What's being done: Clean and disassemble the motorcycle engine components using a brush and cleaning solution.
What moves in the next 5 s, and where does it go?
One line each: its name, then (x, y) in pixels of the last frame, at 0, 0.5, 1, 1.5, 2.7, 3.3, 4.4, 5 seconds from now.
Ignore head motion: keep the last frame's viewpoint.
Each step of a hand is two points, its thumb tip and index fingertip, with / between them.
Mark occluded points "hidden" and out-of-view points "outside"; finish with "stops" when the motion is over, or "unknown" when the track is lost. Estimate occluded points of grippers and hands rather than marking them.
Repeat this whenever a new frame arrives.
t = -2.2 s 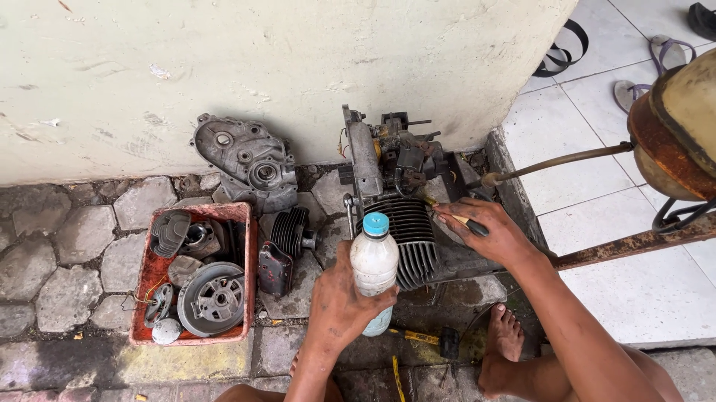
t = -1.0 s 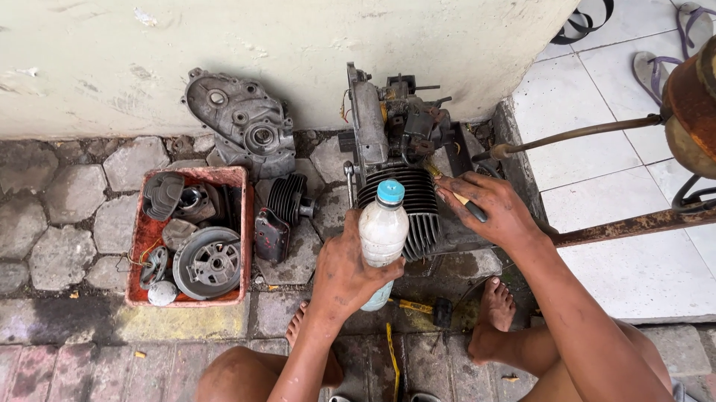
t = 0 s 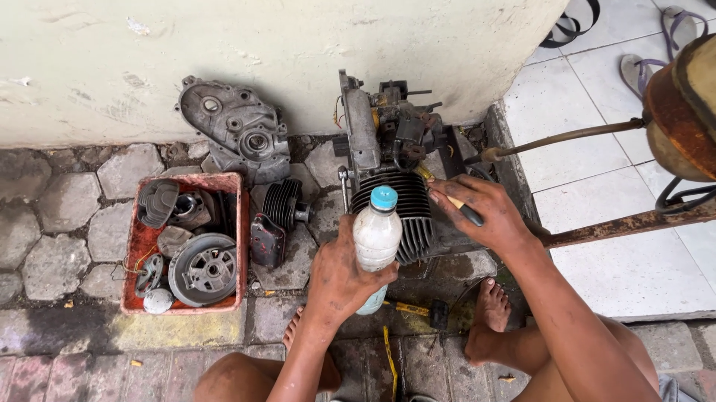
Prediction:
white plastic bottle with blue cap: (377, 246) (378, 245) (379, 244) (379, 243) (381, 245) (384, 245) (449, 282) (463, 276)
small paintbrush with black-tipped handle: (451, 198) (451, 198) (458, 195) (459, 191) (454, 199) (457, 195) (467, 183) (468, 186)
left hand: (395, 266)/(364, 226) (396, 266)/(365, 225) (398, 267)/(365, 225) (397, 266)/(364, 222) (399, 268)/(366, 224) (399, 269)/(368, 225) (472, 249)/(450, 241) (472, 232)/(458, 238)
right hand: (434, 199)/(423, 190) (437, 194)/(425, 182) (444, 191)/(432, 182) (440, 188)/(432, 178) (440, 193)/(430, 186) (442, 189)/(431, 182) (453, 180)/(447, 173) (457, 180)/(449, 173)

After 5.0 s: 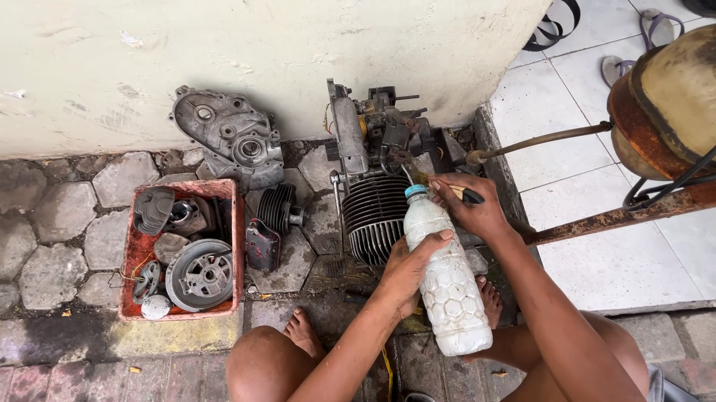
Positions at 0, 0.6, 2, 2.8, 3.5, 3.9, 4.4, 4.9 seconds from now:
white plastic bottle with blue cap: (445, 274) (433, 282) (338, 279) (339, 305) (340, 300) (312, 295) (312, 274) (302, 283)
small paintbrush with black-tipped handle: (450, 188) (442, 190) (412, 277) (408, 286) (399, 283) (393, 276) (386, 277) (386, 277)
left hand: (452, 231)/(442, 237) (462, 292)/(431, 255) (356, 288)/(333, 262) (344, 325)/(334, 296) (325, 311)/(321, 295) (308, 300)/(303, 284) (305, 286)/(297, 274) (372, 265)/(345, 232)
right hand: (439, 182)/(432, 176) (434, 185)/(428, 178) (405, 283)/(414, 293) (411, 291)/(410, 285) (404, 294)/(409, 294) (401, 283)/(401, 279) (413, 272)/(418, 261) (382, 263)/(404, 216)

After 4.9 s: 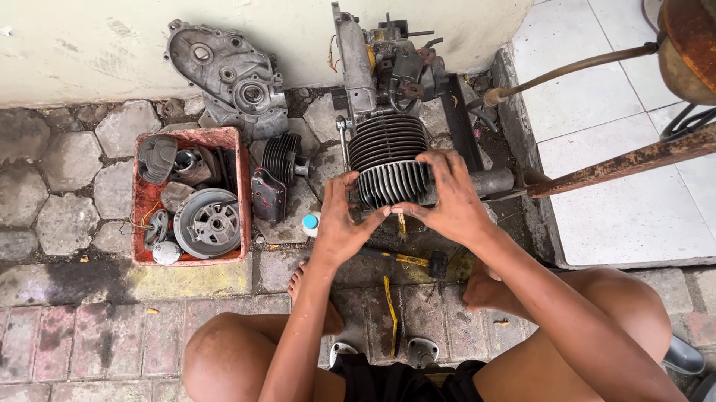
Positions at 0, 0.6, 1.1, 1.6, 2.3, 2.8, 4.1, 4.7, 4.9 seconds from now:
round silver finned cylinder head: (393, 184) (396, 186) (398, 185) (396, 185) (396, 188) (398, 187) (396, 192) (401, 216) (403, 228)
left hand: (386, 208)/(358, 174) (396, 211)/(355, 178) (392, 202)/(357, 182) (389, 190)/(359, 182) (388, 188)/(359, 182) (396, 199)/(357, 180) (394, 193)/(366, 180) (400, 213)/(375, 204) (362, 207)/(372, 210)
right hand: (396, 206)/(420, 157) (393, 204)/(429, 160) (406, 200)/(439, 162) (405, 196)/(434, 164) (394, 202)/(426, 166) (397, 207)/(421, 175) (392, 220)/(419, 172) (399, 237)/(420, 192) (400, 255)/(424, 220)

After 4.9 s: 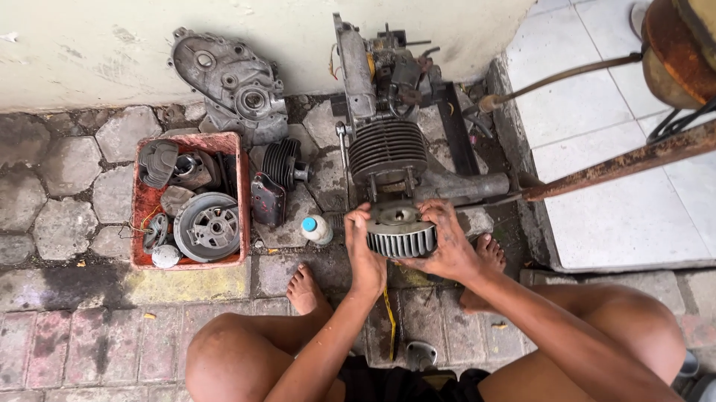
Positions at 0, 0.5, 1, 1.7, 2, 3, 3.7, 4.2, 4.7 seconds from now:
round silver finned cylinder head: (399, 232) (380, 197) (381, 190) (392, 194) (397, 191) (393, 186) (384, 213) (376, 279) (407, 281)
left hand: (360, 211)/(370, 214) (351, 198)/(341, 167) (347, 180)/(342, 145) (377, 170)/(352, 158) (373, 166)/(375, 163) (377, 176)/(345, 166) (359, 167)/(365, 175) (355, 228)/(347, 224) (373, 227)/(362, 206)
right hand: (396, 259)/(421, 224) (400, 229)/(423, 167) (384, 196)/(409, 130) (402, 192)/(421, 139) (401, 191)/(417, 134) (401, 193)/(414, 142) (400, 231)/(396, 169) (400, 281)/(374, 253) (415, 286)/(391, 264)

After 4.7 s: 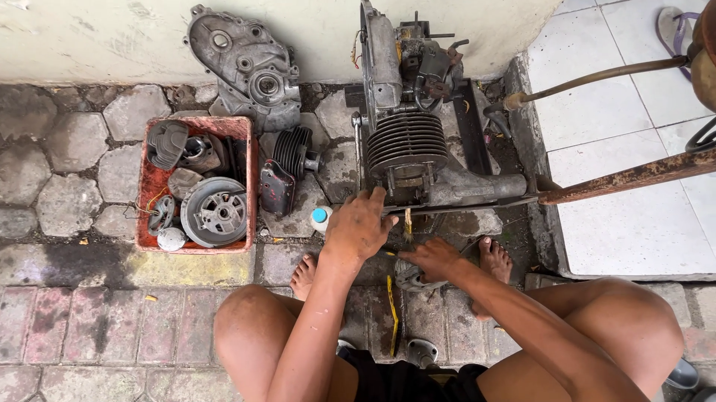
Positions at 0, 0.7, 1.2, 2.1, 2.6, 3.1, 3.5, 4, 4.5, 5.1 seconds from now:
black finned cylinder barrel: (406, 143) (406, 143) (406, 143) (408, 142) (409, 142) (409, 138) (409, 142) (409, 158) stops
left hand: (392, 217)/(380, 196) (396, 195)/(366, 159) (401, 189)/(370, 154) (402, 187)/(370, 156) (403, 185)/(374, 155) (407, 190)/(381, 113) (402, 188)/(375, 128) (397, 190)/(376, 151) (417, 185)/(386, 135) (414, 190)/(386, 138)
right hand: (424, 280)/(401, 256) (416, 276)/(392, 262) (406, 249)/(410, 243) (427, 182)/(450, 148) (427, 186)/(448, 152) (425, 199)/(437, 107) (423, 194)/(434, 111) (429, 193)/(429, 131) (422, 193)/(429, 129) (419, 194)/(428, 128)

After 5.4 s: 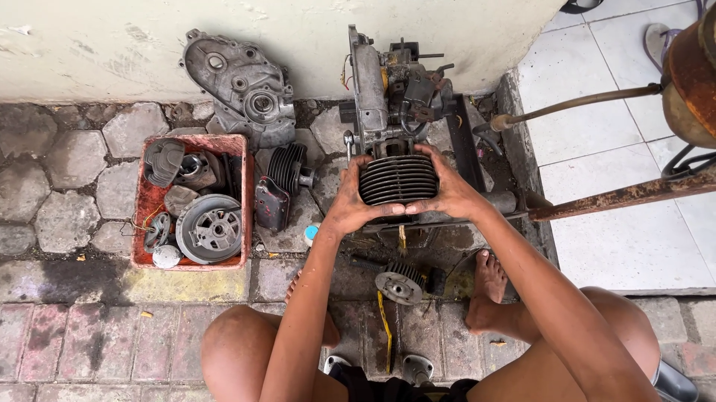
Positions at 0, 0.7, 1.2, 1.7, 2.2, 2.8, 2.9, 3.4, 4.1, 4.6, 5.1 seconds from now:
black finned cylinder barrel: (397, 181) (398, 167) (392, 165) (395, 173) (393, 201) (393, 201) (393, 201) (393, 201) (393, 201) (393, 201) hidden
silver metal piston: hidden hidden (401, 215) (401, 216) (403, 216) (400, 215) (401, 214) (404, 219) (387, 224) (390, 207) (387, 165)
left hand: (403, 212)/(374, 161) (360, 159)/(372, 153) (367, 150)/(370, 156) (358, 157)/(368, 156) (351, 182)/(349, 193) (381, 226)/(382, 216) (379, 230)/(384, 218) (395, 216)/(389, 222) (414, 253)/(405, 221) (392, 221)/(373, 168) (337, 175)/(368, 128)
right hand: (407, 216)/(414, 149) (429, 145)/(418, 143) (434, 139)/(420, 147) (437, 136)/(420, 144) (437, 187)/(442, 186) (422, 242)/(422, 215) (418, 242)/(421, 216) (414, 247)/(423, 229) (448, 223)/(449, 204) (400, 258)/(394, 169) (418, 200)/(428, 149)

